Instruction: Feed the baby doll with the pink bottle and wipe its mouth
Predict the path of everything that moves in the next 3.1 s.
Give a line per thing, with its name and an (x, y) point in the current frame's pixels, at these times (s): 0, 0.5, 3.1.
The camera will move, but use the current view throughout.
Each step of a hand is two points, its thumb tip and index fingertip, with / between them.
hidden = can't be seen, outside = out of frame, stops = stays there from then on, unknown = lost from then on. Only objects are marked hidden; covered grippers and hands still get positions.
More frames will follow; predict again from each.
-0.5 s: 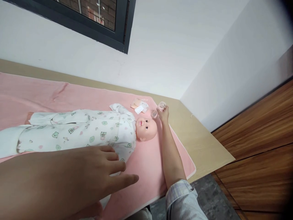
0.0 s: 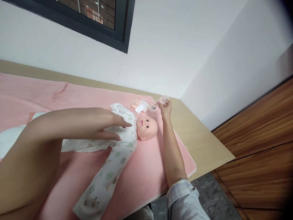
pink baby bottle: (161, 103) (142, 96) (83, 101)
left hand: (121, 129)/(127, 124) (132, 105)/(134, 89) (84, 102)/(66, 76)
right hand: (159, 102)/(165, 99) (140, 96)/(146, 87) (158, 110)/(162, 109)

